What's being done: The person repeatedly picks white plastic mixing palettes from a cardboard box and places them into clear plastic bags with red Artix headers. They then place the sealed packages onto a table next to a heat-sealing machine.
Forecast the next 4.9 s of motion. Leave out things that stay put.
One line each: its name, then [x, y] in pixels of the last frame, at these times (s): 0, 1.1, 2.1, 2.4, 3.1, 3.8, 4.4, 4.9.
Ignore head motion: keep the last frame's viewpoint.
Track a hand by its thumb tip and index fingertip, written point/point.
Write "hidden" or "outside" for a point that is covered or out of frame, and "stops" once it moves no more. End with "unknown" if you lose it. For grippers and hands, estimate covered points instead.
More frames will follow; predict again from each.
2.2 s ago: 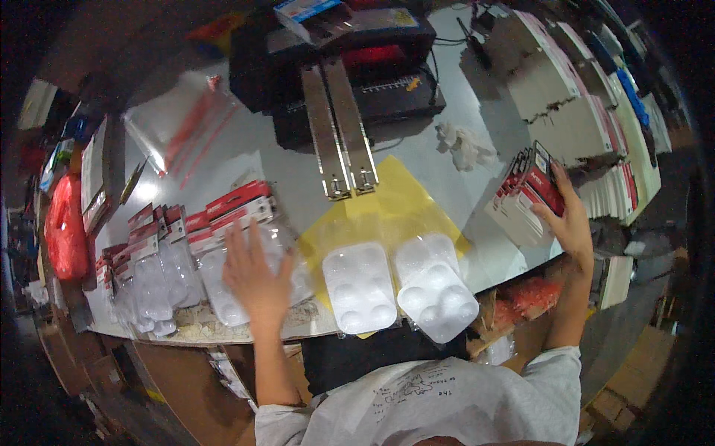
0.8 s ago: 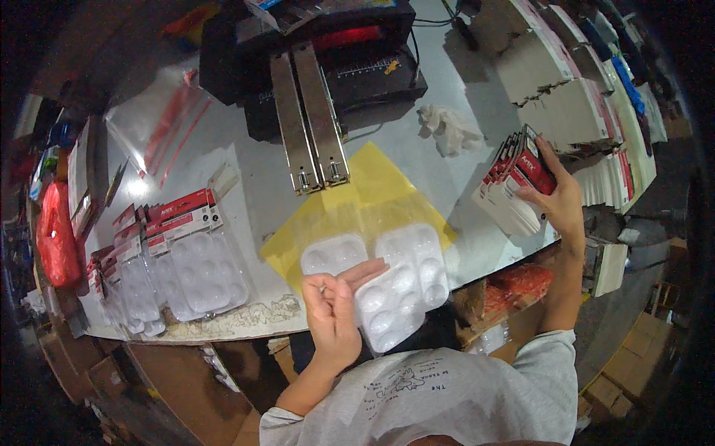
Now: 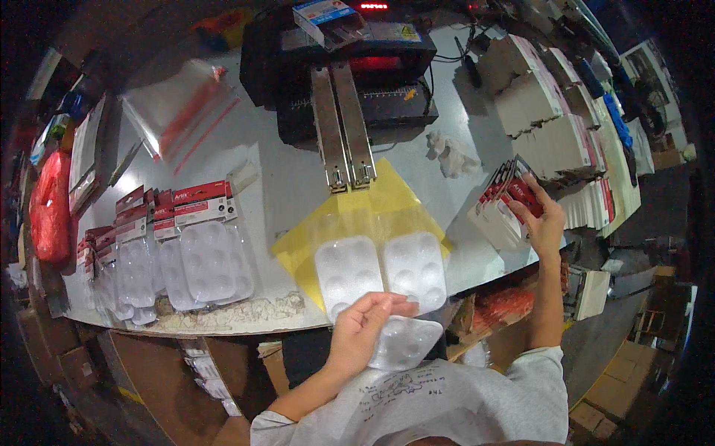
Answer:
bagged white palette: [402, 338] [399, 314] [359, 304] [353, 255] [257, 259] stops
bagged white palette: [349, 273] [349, 273] [349, 273] [349, 273] [349, 273] [387, 309] [361, 296] [353, 267]
red Artix header card: [522, 201] [447, 252] [354, 235] [336, 179] [247, 202] stops
red Artix header card: hidden hidden hidden [522, 197] [520, 195] [413, 243] [364, 235] [339, 199]
left hand: [387, 301]/[404, 302] [381, 285]/[392, 276] [315, 260]/[328, 266] [307, 211]/[313, 220] [300, 250]/[284, 247] [363, 279]/[365, 274] [326, 260]/[331, 265] [305, 222]/[311, 233]
right hand: [513, 204]/[526, 178] [436, 269]/[442, 237] [400, 253]/[401, 264] [383, 192]/[382, 200] [506, 214]/[531, 165] [400, 266]/[406, 232] [398, 239]/[409, 223] [382, 215]/[379, 225]

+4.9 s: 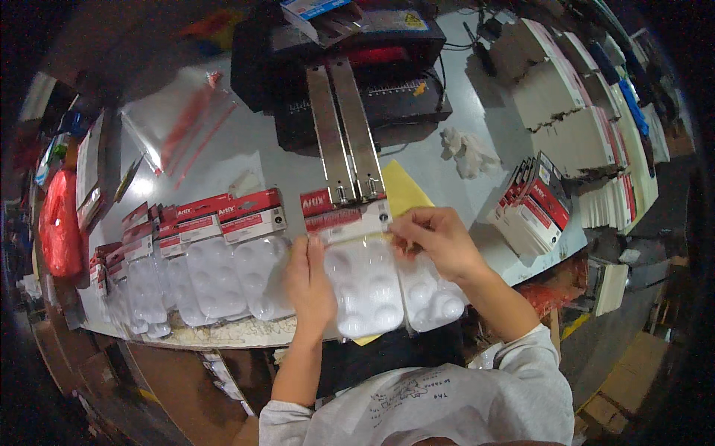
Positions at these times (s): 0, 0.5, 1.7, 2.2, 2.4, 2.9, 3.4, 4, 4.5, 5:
bagged white palette: [363, 285] [332, 280] [268, 272] [268, 272] [268, 272] [268, 272] hidden hidden hidden hidden
bagged white palette: [351, 271] [351, 271] [401, 330] [388, 320] [372, 316] [364, 276] [303, 278] [270, 273] stops
bagged white palette: hidden hidden [356, 272] [356, 272] [356, 272] [356, 272] [356, 272] [369, 309] [385, 327] [370, 312]
red Artix header card: [346, 213] [306, 205] [259, 209] [259, 209] [259, 209] [259, 209] hidden hidden hidden hidden
red Artix header card: [545, 209] [545, 209] [436, 259] [399, 259] [368, 248] [346, 202] [275, 204] [251, 211] stops
red Artix header card: hidden hidden [545, 206] [545, 206] [545, 206] [545, 206] [539, 199] [526, 218] [397, 265] [367, 244]
left hand: [312, 236]/[320, 246] [272, 232]/[277, 228] [382, 289]/[387, 286] [353, 280]/[359, 285] [328, 271]/[341, 278] [310, 230]/[321, 237] [256, 227]/[251, 224] [335, 277]/[338, 278] [363, 284]/[365, 285] [323, 272]/[333, 270]
right hand: [394, 225]/[391, 235] [456, 142]/[457, 126] [428, 275]/[436, 244] [412, 270]/[423, 237] [416, 268]/[417, 264] [395, 218]/[390, 227] [518, 186]/[515, 184] [512, 245]/[522, 192] [393, 284]/[410, 257] [415, 271]/[415, 277]

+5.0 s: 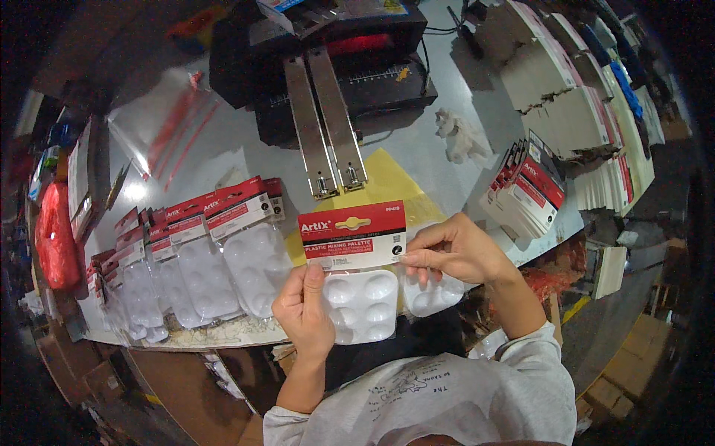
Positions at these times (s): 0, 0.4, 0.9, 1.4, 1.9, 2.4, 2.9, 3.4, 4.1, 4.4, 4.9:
bagged white palette: [361, 306] [350, 259] [266, 276] [259, 269] [259, 269] [259, 269] [259, 269] hidden hidden hidden hidden
bagged white palette: [348, 259] [348, 259] [348, 259] [360, 285] [370, 323] [357, 307] [355, 274] [308, 273] [248, 263] [228, 271] [228, 271]
bagged white palette: [432, 288] [432, 288] [432, 288] [432, 288] [432, 288] [432, 288] [432, 288] [432, 288] [432, 288] [437, 272] [384, 314]
red Artix header card: [353, 235] [325, 187] [237, 211] [284, 191] [284, 191] [284, 191] [284, 191] hidden hidden hidden hidden
red Artix header card: [537, 187] [537, 187] [537, 187] [545, 183] [376, 255] [351, 237] [333, 196] [269, 205] [218, 208] [208, 212] [208, 212]
red Artix header card: hidden hidden hidden hidden [539, 187] [539, 187] [539, 187] [539, 187] [539, 187] [540, 182] [397, 244]
left hand: [312, 266]/[322, 263] [295, 214]/[307, 224] [215, 241]/[214, 232] [327, 258]/[316, 261] [350, 278]/[351, 281] [315, 264]/[322, 261] [303, 225]/[314, 231] [249, 231]/[256, 226] [271, 251]/[245, 221] [393, 234]/[381, 236] [358, 274]/[360, 270]
right hand: [406, 260]/[406, 267] [379, 197]/[372, 207] [514, 170]/[530, 136] [521, 191]/[547, 159] [370, 281]/[383, 243] [404, 253]/[404, 254] [386, 204]/[387, 219] [490, 174]/[482, 182] [525, 205]/[542, 144] [524, 200]/[540, 148] [389, 267]/[402, 234]

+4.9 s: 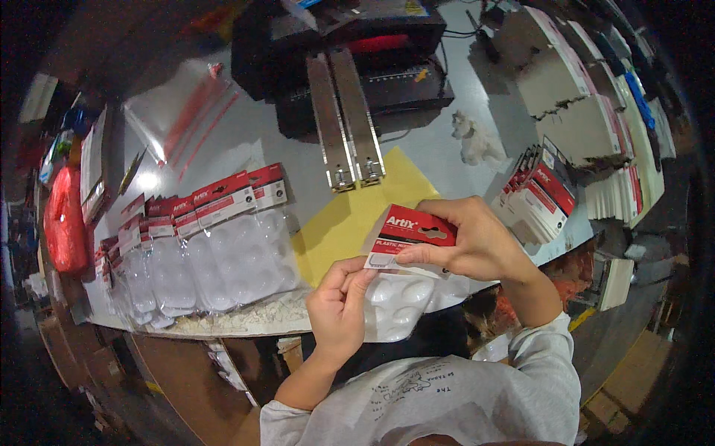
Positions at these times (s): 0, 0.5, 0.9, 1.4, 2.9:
bagged white palette: [394, 307] [392, 310] [375, 300] [375, 292] [284, 251]
bagged white palette: [449, 290] [449, 290] [449, 290] [449, 290] [362, 296]
red Artix header card: [411, 239] [401, 246] [368, 230] [355, 214] [268, 192]
left hand: [370, 268]/[372, 265] [369, 270]/[370, 273] [330, 261]/[339, 259] [319, 238]/[338, 245] [346, 256]/[337, 247]
right hand: [401, 262]/[415, 231] [396, 273]/[405, 241] [417, 253]/[419, 261] [404, 229]/[405, 240] [538, 213]/[561, 157]

